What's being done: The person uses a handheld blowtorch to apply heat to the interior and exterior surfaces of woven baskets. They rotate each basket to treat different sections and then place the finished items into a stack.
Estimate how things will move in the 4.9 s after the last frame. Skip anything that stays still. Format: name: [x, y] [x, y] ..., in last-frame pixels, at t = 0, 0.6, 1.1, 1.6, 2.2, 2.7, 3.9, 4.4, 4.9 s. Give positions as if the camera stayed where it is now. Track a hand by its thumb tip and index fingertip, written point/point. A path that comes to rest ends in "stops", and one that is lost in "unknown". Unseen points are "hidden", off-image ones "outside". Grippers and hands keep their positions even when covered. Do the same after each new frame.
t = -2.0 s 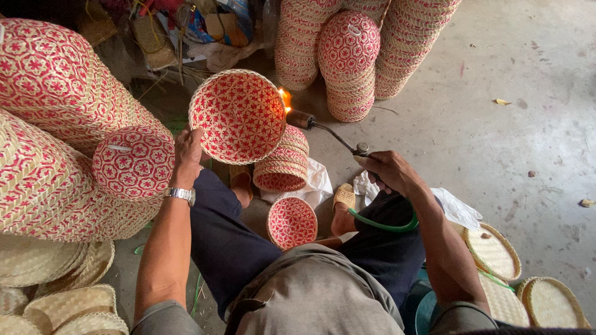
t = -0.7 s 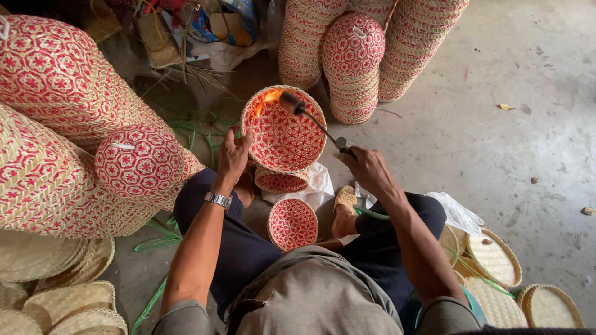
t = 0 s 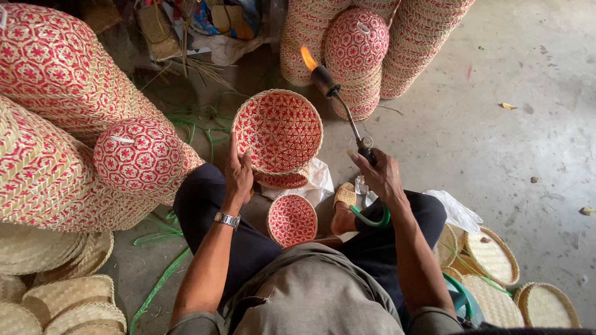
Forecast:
gas blowtorch with green hose: [348, 116] [339, 105] [350, 132] [347, 136] [312, 147] [330, 139] [340, 116] [350, 109] [345, 111]
red-patterned woven dome basket: [277, 132] [292, 159] [239, 128] [223, 104] [218, 108] [118, 145] [131, 144] stops
left hand: [249, 150]/[233, 130] [323, 222]/[308, 194] [194, 138]/[204, 129] [181, 138]/[191, 119] [189, 135]/[194, 119] [93, 185]/[100, 167] [210, 146]/[185, 127] [288, 207]/[273, 193] [284, 208]/[275, 198]
right hand: [351, 153]/[362, 165] [330, 150]/[342, 159] [384, 154]/[387, 174] [379, 157]/[387, 178] [345, 171]/[355, 185] [355, 168]/[358, 184] [353, 153]/[358, 165] [354, 147]/[360, 155] [355, 146]/[358, 157]

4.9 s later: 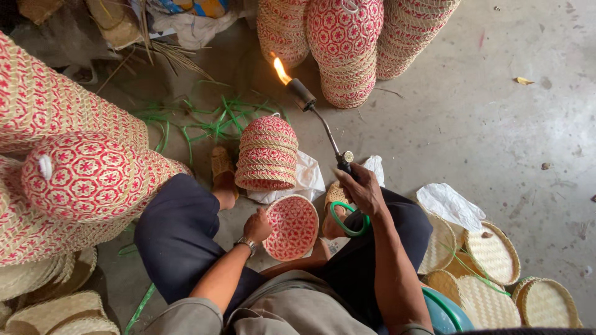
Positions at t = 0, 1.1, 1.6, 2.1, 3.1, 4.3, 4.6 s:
gas blowtorch with green hose: [326, 129] [306, 174] [263, 171] [320, 122] [278, 189] stops
red-patterned woven dome basket: [290, 228] [210, 138] [249, 141] [264, 157] [267, 164] [241, 143] [234, 142]
left hand: [270, 224]/[260, 213] [203, 185]/[188, 173] [234, 190]/[219, 173] [261, 215]/[254, 192] [239, 192]/[238, 180] [237, 188]/[227, 172] [221, 187]/[206, 171]
right hand: [339, 171]/[343, 182] [337, 206]/[341, 210] [294, 206]/[303, 201] [306, 177]/[319, 182] [310, 223]/[320, 219] [299, 220]/[313, 218] [294, 213]/[311, 211]

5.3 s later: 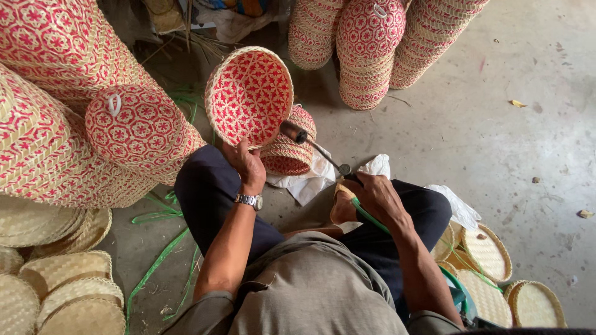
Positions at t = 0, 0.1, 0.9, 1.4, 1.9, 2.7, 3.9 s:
gas blowtorch with green hose: [323, 154] [324, 150] [329, 126] [346, 143] [342, 127] [362, 135] [358, 122]
red-patterned woven dome basket: [249, 98] [247, 98] [264, 103] [259, 105] [270, 118] [257, 101] [256, 116]
left hand: [243, 139]/[229, 131] [242, 139]/[228, 130] [245, 136]/[231, 124] [227, 119]/[225, 108] [235, 111]/[233, 115] [222, 69]/[239, 54] [220, 99]/[225, 101]
right hand: [344, 184]/[352, 184] [346, 179]/[353, 178] [343, 156]/[356, 161] [366, 172]/[372, 175] [360, 158]/[366, 170] [382, 165]/[389, 185] [386, 145]/[393, 167]

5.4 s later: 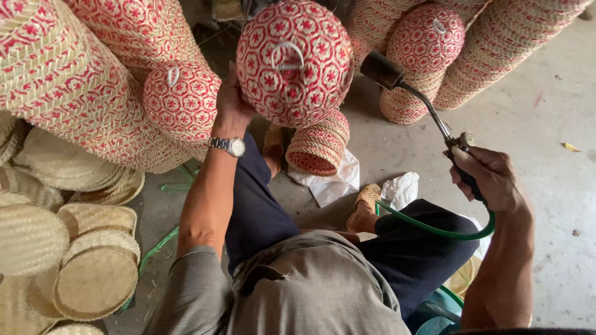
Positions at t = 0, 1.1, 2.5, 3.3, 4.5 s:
gas blowtorch with green hose: [431, 112] [399, 115] [395, 102] [381, 135] [414, 92]
red-patterned woven dome basket: [294, 63] [290, 36] [308, 84] [295, 68] [302, 93]
left hand: [230, 60]/[255, 52] [238, 66]/[258, 53] [273, 74]/[282, 83] [250, 75]/[257, 68] [256, 93]/[261, 89]
right hand: [457, 151]/[446, 161] [420, 161]/[423, 181] [422, 136]/[432, 160] [417, 163]/[425, 185] [447, 127]/[446, 151]

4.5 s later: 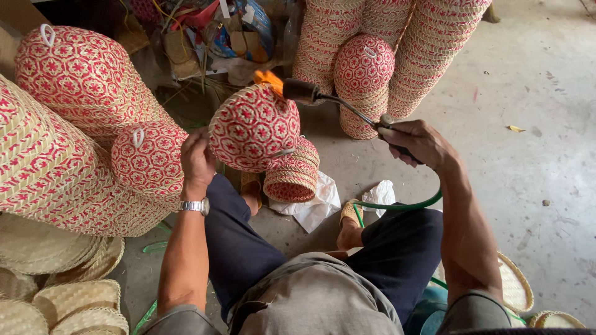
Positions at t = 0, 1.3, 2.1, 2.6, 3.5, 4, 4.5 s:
gas blowtorch with green hose: [348, 107] [351, 139] [341, 129] [344, 110] [334, 115] [334, 107] [361, 123]
red-patterned woven dome basket: [254, 128] [142, 156] stops
red-patterned woven dome basket: hidden hidden hidden hidden hidden [302, 149] [289, 148]
short stack of nested red-patterned baskets: [292, 171] [292, 171] [292, 171] [288, 156] [294, 163] [322, 148] [311, 153]
left hand: [213, 138]/[218, 133] [107, 190]/[113, 183] [172, 150]/[128, 129] [281, 165]/[281, 172] [290, 154]/[282, 158] [308, 156]/[314, 159] [287, 156]/[286, 166]
right hand: [384, 130]/[390, 151] [370, 169]/[370, 178] [359, 159]/[365, 174] [347, 148]/[354, 153] [342, 154]/[354, 152] [320, 157]/[345, 148] [354, 156]/[365, 159]

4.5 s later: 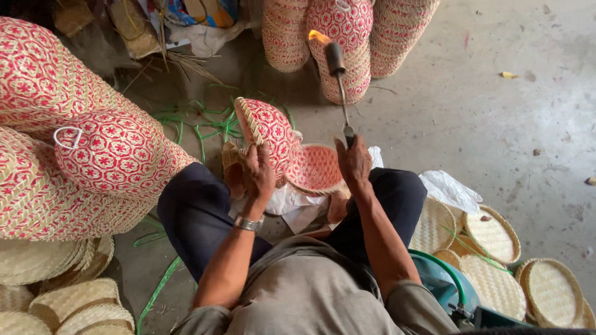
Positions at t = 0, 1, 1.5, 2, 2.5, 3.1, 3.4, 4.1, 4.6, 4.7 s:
gas blowtorch with green hose: [343, 100] [313, 138] [314, 143] [312, 137] [307, 136] [310, 138] [315, 129] [301, 109] [311, 124] [316, 121]
red-patterned woven dome basket: [266, 135] [190, 121] [190, 118] [189, 114] [192, 104] [193, 102] [191, 102] [213, 115] [206, 111] [204, 110]
short stack of nested red-patterned baskets: [288, 140] [256, 159] stops
left hand: [264, 143]/[265, 154] [111, 109]/[131, 126] [118, 120]/[137, 104] [131, 123]/[148, 105] [139, 129]/[155, 107] [134, 128]/[153, 113] [120, 114]/[146, 121] [179, 124]/[189, 135] [165, 127]/[175, 120] [160, 129]/[170, 122]
right hand: [337, 136]/[349, 138] [352, 161]/[352, 166] [351, 168]/[345, 164] [342, 166]/[342, 165] [337, 168]/[338, 166] [336, 166]/[338, 168] [349, 156]/[353, 170] [333, 139]/[340, 146] [341, 147]/[358, 165] [343, 143]/[362, 163]

